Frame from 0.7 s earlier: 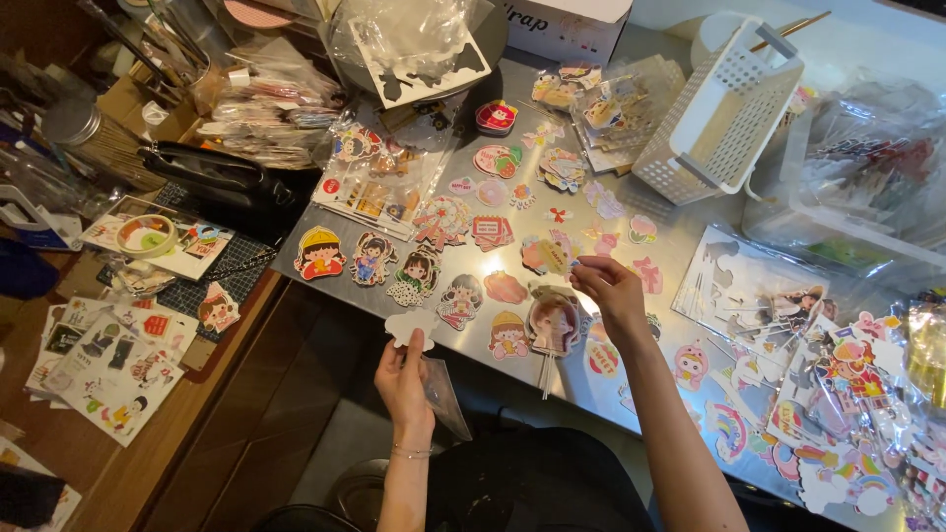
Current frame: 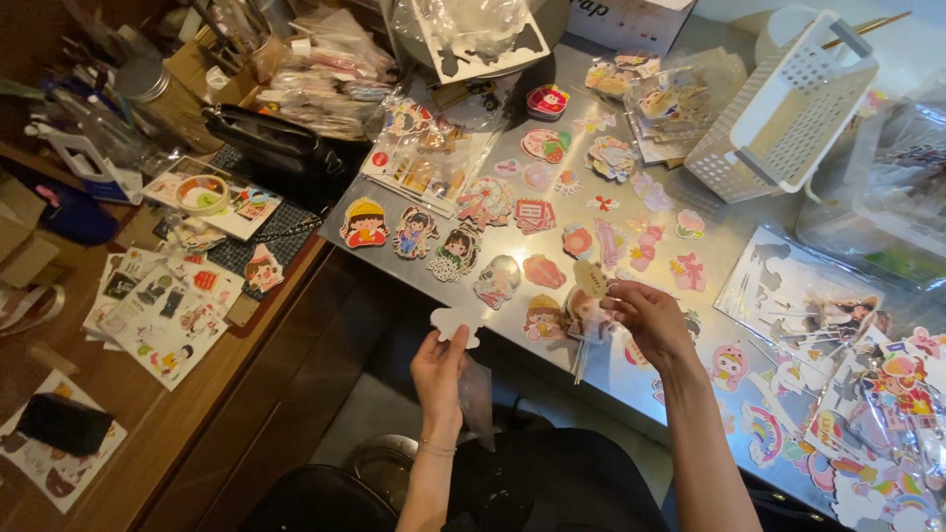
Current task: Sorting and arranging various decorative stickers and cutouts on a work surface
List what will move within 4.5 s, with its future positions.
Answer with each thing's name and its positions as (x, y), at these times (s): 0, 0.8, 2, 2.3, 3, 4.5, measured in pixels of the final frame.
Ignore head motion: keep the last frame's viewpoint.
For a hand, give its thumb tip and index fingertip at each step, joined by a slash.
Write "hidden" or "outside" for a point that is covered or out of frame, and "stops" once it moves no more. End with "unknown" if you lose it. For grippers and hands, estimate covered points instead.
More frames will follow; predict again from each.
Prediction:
small clear plastic bag: (476, 402) (479, 388) outside (470, 5) stops
small stack of white-backed cutouts: (455, 322) (482, 333) (565, 209) (545, 173) (513, 311) (476, 278)
left hand: (462, 330)/(458, 336) (456, 346)/(463, 325) outside outside (513, 324)/(503, 308) (469, 290)/(468, 277)
right hand: (613, 290)/(610, 290) (493, 338)/(496, 332) (565, 217)/(570, 217) (542, 183)/(546, 184) (518, 324)/(531, 320) (648, 303)/(647, 305)

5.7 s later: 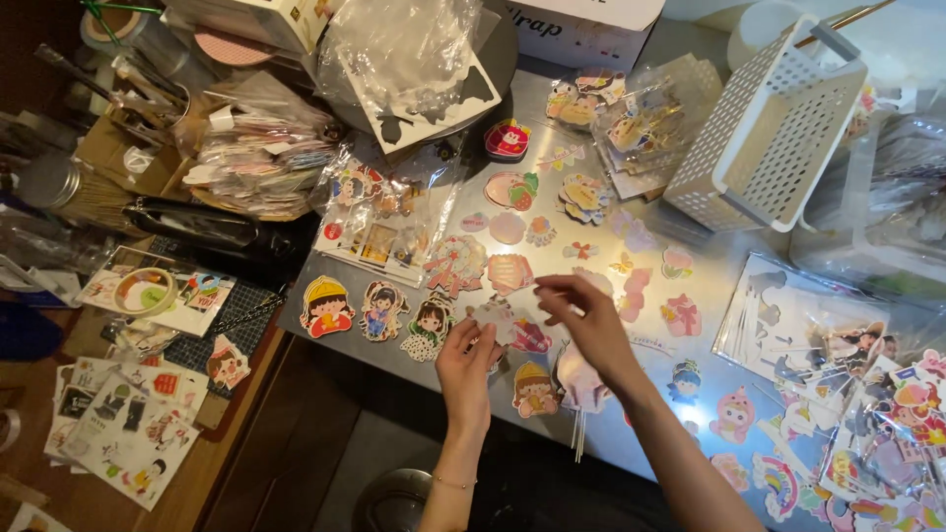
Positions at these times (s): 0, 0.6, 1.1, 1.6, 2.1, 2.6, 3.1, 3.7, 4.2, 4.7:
small stack of white-backed cutouts: (492, 318) (434, 379) (431, 382) (463, 361) (487, 339) (498, 321) (498, 343) (475, 349) (472, 357) (465, 361)
small yellowish cartoon cutout: hidden (460, 374) (485, 371) (510, 368) (583, 197) (582, 202) (582, 202) (582, 202) (582, 202) hidden
pale pink cutout: hidden hidden hidden hidden hidden hidden (529, 356) (541, 332) (596, 226) (582, 199)
left hand: (489, 328)/(481, 319) (428, 375)/(425, 370) (434, 376)/(432, 366) (471, 375)/(457, 363) (493, 346)/(489, 335) (519, 327)/(500, 316) (521, 353)/(500, 340) (494, 352)/(486, 351) (481, 355)/(482, 356) (478, 358)/(479, 359)
right hand: (537, 294)/(539, 278) (471, 380)/(478, 368) (429, 414)/(420, 404) (498, 383)/(501, 345) (596, 195)/(599, 200) (517, 323)/(525, 312) (526, 341)/(528, 325) (540, 345)/(540, 336) (601, 229)/(599, 232) (606, 204)/(592, 218)

